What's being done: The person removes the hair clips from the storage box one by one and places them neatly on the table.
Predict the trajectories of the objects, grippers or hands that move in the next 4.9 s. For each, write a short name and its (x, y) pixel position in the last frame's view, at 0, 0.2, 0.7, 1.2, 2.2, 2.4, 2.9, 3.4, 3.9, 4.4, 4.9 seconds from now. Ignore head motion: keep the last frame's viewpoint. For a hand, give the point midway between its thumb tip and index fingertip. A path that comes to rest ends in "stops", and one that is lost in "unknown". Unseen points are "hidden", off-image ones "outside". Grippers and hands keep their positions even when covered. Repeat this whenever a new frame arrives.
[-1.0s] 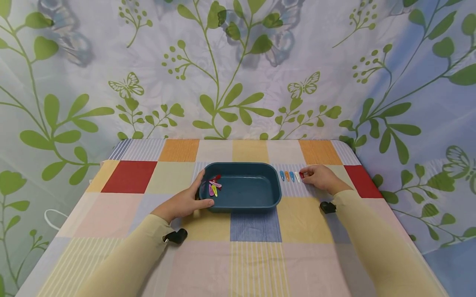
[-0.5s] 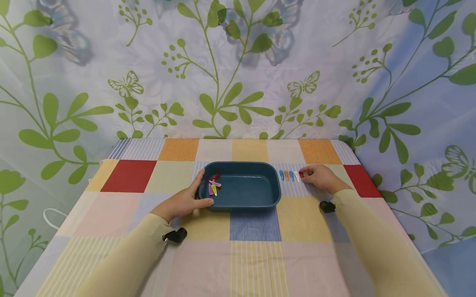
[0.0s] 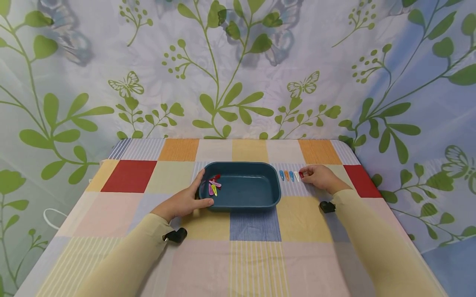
right hand: (305, 177) (304, 177) (307, 175) (290, 159) (225, 171) (222, 173) (218, 184) (217, 185) (221, 185) stops

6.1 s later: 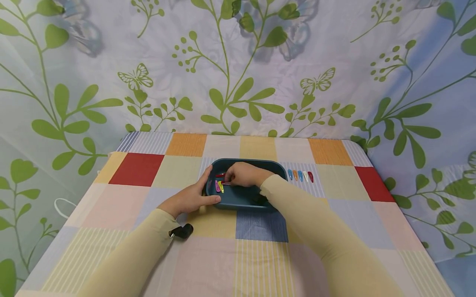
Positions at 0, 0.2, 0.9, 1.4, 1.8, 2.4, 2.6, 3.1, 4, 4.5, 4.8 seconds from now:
light pink hair clip: (226, 183) (226, 182) (234, 174) (246, 166) (268, 158) (302, 155) (313, 159) (319, 170) (317, 176) stops
right hand: (230, 184) (228, 183) (234, 173) (246, 165) (268, 154) (304, 154) (314, 158) (322, 170) (320, 175) stops

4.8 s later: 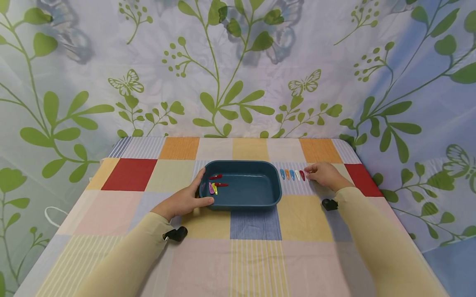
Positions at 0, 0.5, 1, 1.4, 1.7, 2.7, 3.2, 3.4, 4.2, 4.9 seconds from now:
right hand: (310, 174) (311, 174) (311, 175) (311, 175) (311, 175) (310, 174) (295, 154) (272, 156) (227, 176) (222, 186)

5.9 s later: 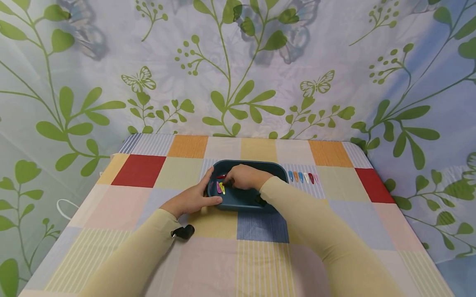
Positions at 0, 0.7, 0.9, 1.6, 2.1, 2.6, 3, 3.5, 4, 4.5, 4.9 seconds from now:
red hair clip: (228, 184) (227, 182) (227, 182) (228, 179) (228, 178) (229, 172) (235, 166) (247, 159) (265, 154) (295, 151) (317, 156)
right hand: (231, 186) (230, 182) (231, 181) (231, 180) (230, 180) (233, 173) (238, 167) (250, 160) (267, 155) (298, 152) (320, 158)

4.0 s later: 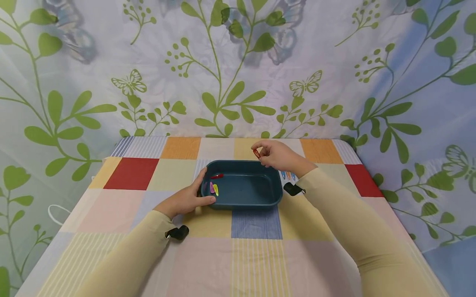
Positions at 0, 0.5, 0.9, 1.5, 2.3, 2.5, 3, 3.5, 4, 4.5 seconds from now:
red hair clip: (257, 153) (286, 150) (307, 154) (314, 167) (312, 173) stops
right hand: (259, 154) (289, 151) (310, 156) (317, 169) (316, 174) stops

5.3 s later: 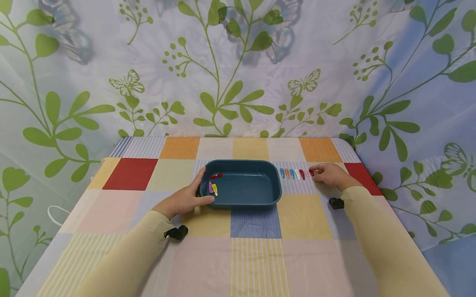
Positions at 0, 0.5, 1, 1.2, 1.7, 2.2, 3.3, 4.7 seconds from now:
right hand: (315, 175) (316, 167) (270, 157) (253, 159) (229, 166) (221, 174) (216, 188) (219, 185)

